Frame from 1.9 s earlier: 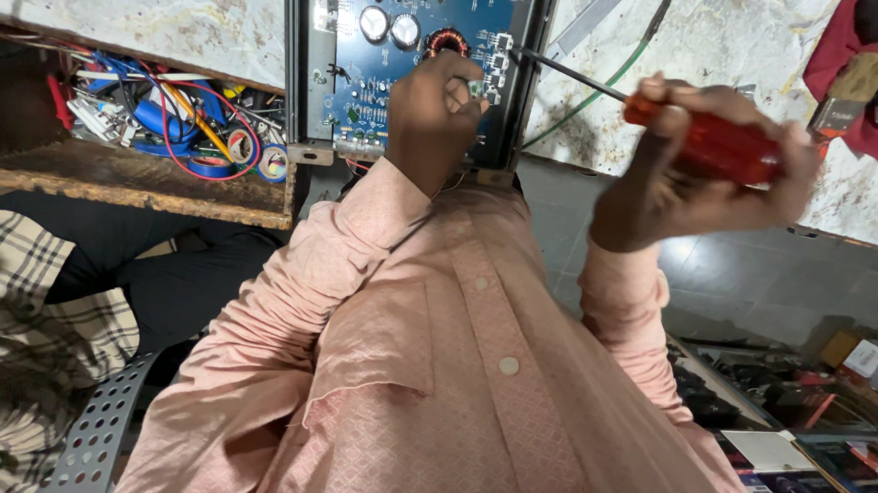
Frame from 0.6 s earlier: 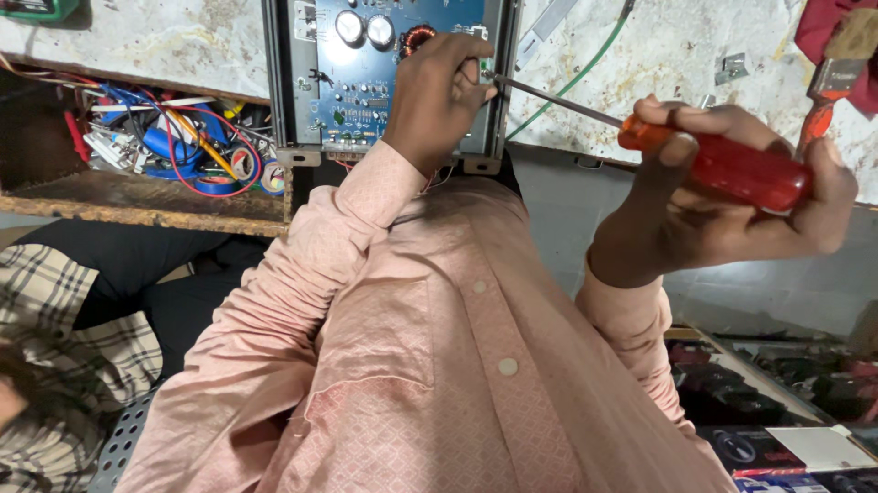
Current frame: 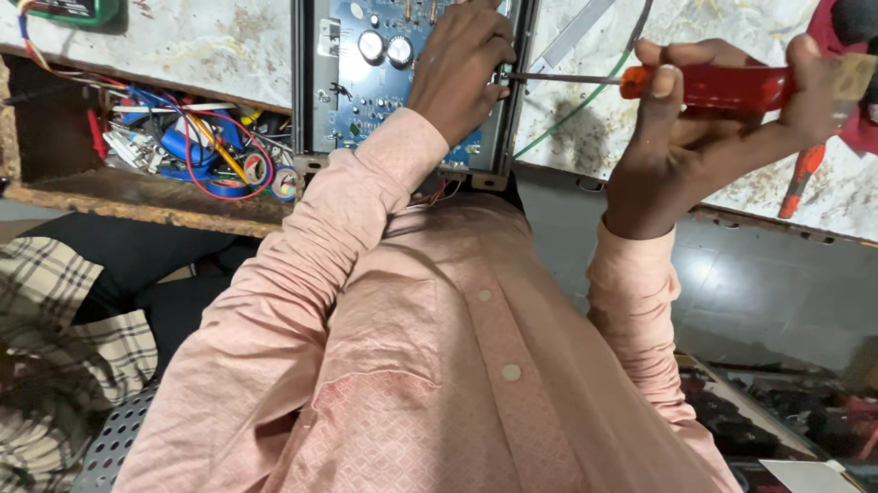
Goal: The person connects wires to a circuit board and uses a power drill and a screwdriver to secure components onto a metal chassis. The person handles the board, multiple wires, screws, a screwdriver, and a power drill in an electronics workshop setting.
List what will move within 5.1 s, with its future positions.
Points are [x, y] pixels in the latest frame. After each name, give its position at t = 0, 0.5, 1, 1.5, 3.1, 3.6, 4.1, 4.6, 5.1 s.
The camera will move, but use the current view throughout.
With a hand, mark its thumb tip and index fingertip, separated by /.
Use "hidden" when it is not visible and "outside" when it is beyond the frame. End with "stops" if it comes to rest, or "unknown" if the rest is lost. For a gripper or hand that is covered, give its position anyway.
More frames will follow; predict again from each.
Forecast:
red-handled screwdriver: [658, 84] [643, 89] [635, 92] [621, 94] hidden hidden [612, 51] [624, 48] [636, 42]
small metal clamp with screw: [503, 74] [500, 69] [500, 68] [498, 64] [497, 65] [500, 65] [506, 57] stops
left hand: [503, 90]/[505, 60] [499, 81]/[499, 58] [497, 81]/[497, 57] [496, 76]/[497, 53] [498, 81]/[489, 53] [501, 76]/[491, 51] stops
right hand: [674, 59]/[782, 63] [662, 71]/[770, 65] [653, 78]/[761, 70] [633, 85]/[744, 72] unknown

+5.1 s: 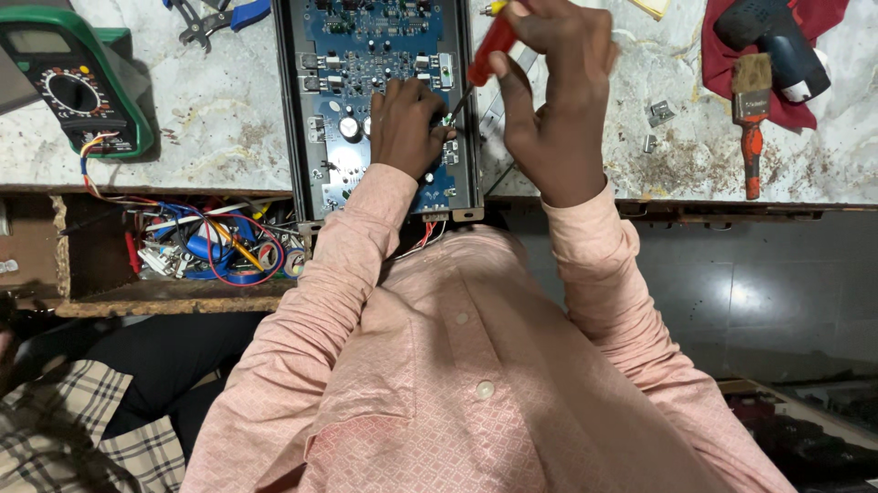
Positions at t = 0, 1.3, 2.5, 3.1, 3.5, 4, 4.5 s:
red-handled screwdriver: [486, 63] [481, 65] hidden hidden hidden [547, 213] [685, 228]
small metal clamp with screw: [447, 122] [446, 120] hidden hidden hidden [520, 93] [520, 93]
small metal clamp with screw: [660, 115] [660, 115] [660, 115] [660, 115] [660, 115] [660, 115] [631, 134]
left hand: [452, 135]/[440, 114] [453, 138]/[441, 118] [445, 127]/[445, 111] [442, 130]/[440, 112] [434, 132]/[436, 115] [426, 128]/[417, 110] [613, 135]/[623, 119]
right hand: [487, 52]/[514, 21] [470, 65]/[510, 30] [465, 42]/[494, 93] [480, 23]/[495, 76] [504, 35]/[495, 56] [519, 169]/[529, 186] [653, 203]/[670, 212]

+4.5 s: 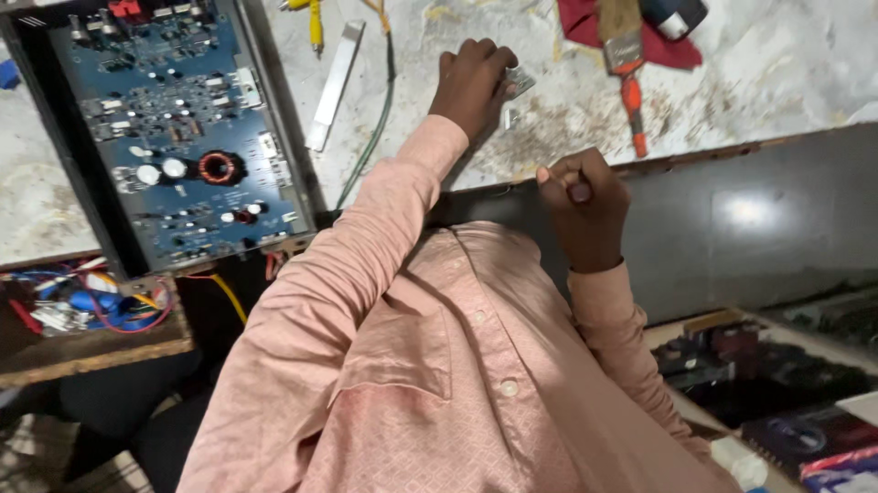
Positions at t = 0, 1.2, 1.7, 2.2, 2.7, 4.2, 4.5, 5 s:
red-handled screwdriver: [580, 193] [498, 121] [469, 115] [584, 112] [531, 124] [469, 126] [450, 125] [380, 100]
small metal clamp with screw: [517, 84] [446, 135] [409, 142] [378, 139] [374, 139] [394, 140] [392, 138] [384, 133]
left hand: [506, 83]/[511, 63] [446, 139]/[436, 120] [437, 142]/[411, 125] [412, 143]/[383, 127] [404, 145]/[379, 130] [395, 133]/[385, 91] [394, 135]/[382, 96] [392, 142]/[378, 99]
right hand: [542, 171]/[562, 178] [457, 140]/[446, 119] [433, 138]/[419, 114] [732, 87]/[682, 106] [666, 99]/[613, 90] [519, 75]/[505, 84] [477, 78]/[474, 83] [379, 117]/[393, 48]

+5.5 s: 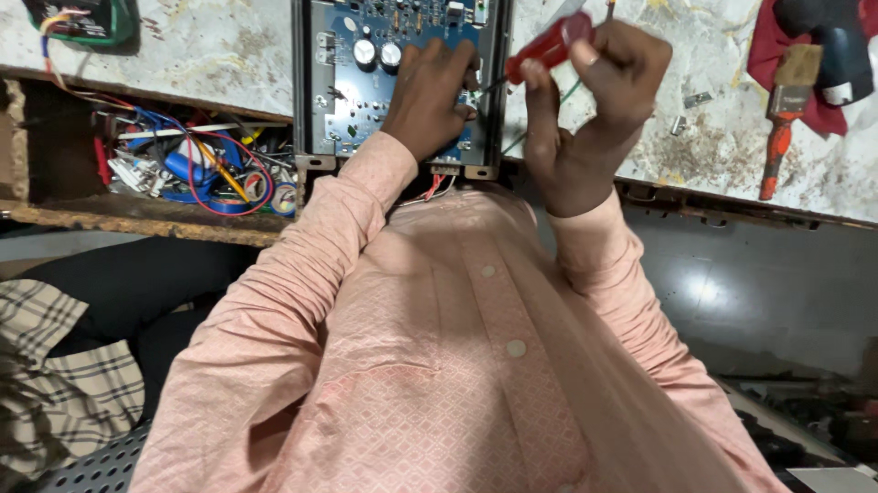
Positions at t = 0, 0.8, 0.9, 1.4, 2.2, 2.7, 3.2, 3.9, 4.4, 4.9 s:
red-handled screwdriver: [528, 62] [518, 52] [521, 59] [508, 57] [521, 41] [521, 52] [524, 58] [536, 64] [520, 73] [521, 79]
right hand: [532, 61]/[592, 49] [543, 50]/[572, 25] [533, 51]/[570, 33] [529, 62]/[554, 32] [534, 45]/[571, 22] [541, 55]/[580, 27] [541, 55]/[591, 22] [548, 32]/[595, 23] [532, 37]/[571, 34] [535, 53]/[531, 46]

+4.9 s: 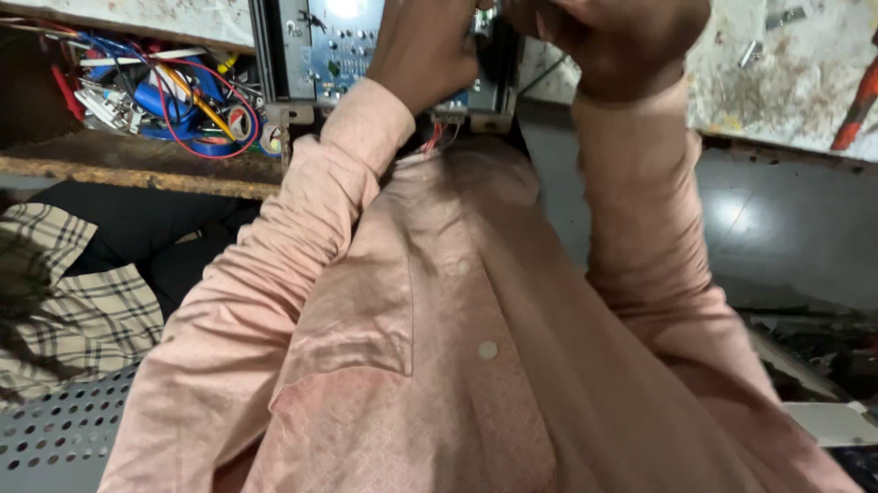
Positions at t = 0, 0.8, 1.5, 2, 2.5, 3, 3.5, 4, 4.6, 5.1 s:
red-handled screwdriver: [546, 18] [548, 26] [667, 16] [758, 103] [726, 95] [669, 120] [762, 43] [695, 32] [539, 67] outside
small metal clamp with screw: [483, 23] [486, 35] outside [498, 31] stops
small metal clamp with screw: [749, 53] [749, 53] [749, 53] [749, 53] [749, 53] [611, 50] [476, 30] outside outside hidden
left hand: [470, 43]/[485, 2] [462, 55]/[489, 4] [482, 47]/outside [469, 42]/[471, 8] [594, 60]/[598, 41] [623, 83]/[631, 28] [495, 46]/[481, 10] [482, 9]/outside [414, 22]/outside [384, 26]/outside
right hand: outside outside/[628, 20] outside/[636, 20] [745, 71]/[761, 82] [719, 86]/[731, 85] [657, 46]/[644, 55] outside [873, 44]/[831, 56] [624, 111]/[613, 79] outside

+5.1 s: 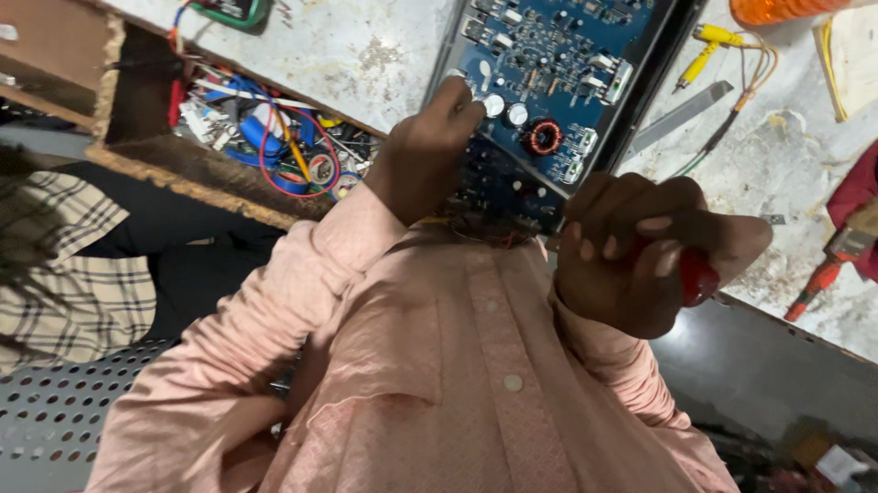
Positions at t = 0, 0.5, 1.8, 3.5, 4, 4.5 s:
red-handled screwdriver: [604, 219] [600, 198] [586, 129] [529, 115] [505, 144] [503, 119]
small metal clamp with screw: hidden hidden [454, 94] [442, 73] hidden hidden
left hand: [452, 134]/[476, 113] [448, 111]/[460, 102] [450, 113]/[461, 76] [440, 84]/[457, 51] [436, 85]/[450, 51] [438, 82]/[448, 50]
right hand: [677, 250]/[670, 231] [663, 213]/[674, 204] [644, 86]/[672, 56] [524, 82]/[560, 90] [520, 129]/[516, 113] [535, 106]/[522, 119]

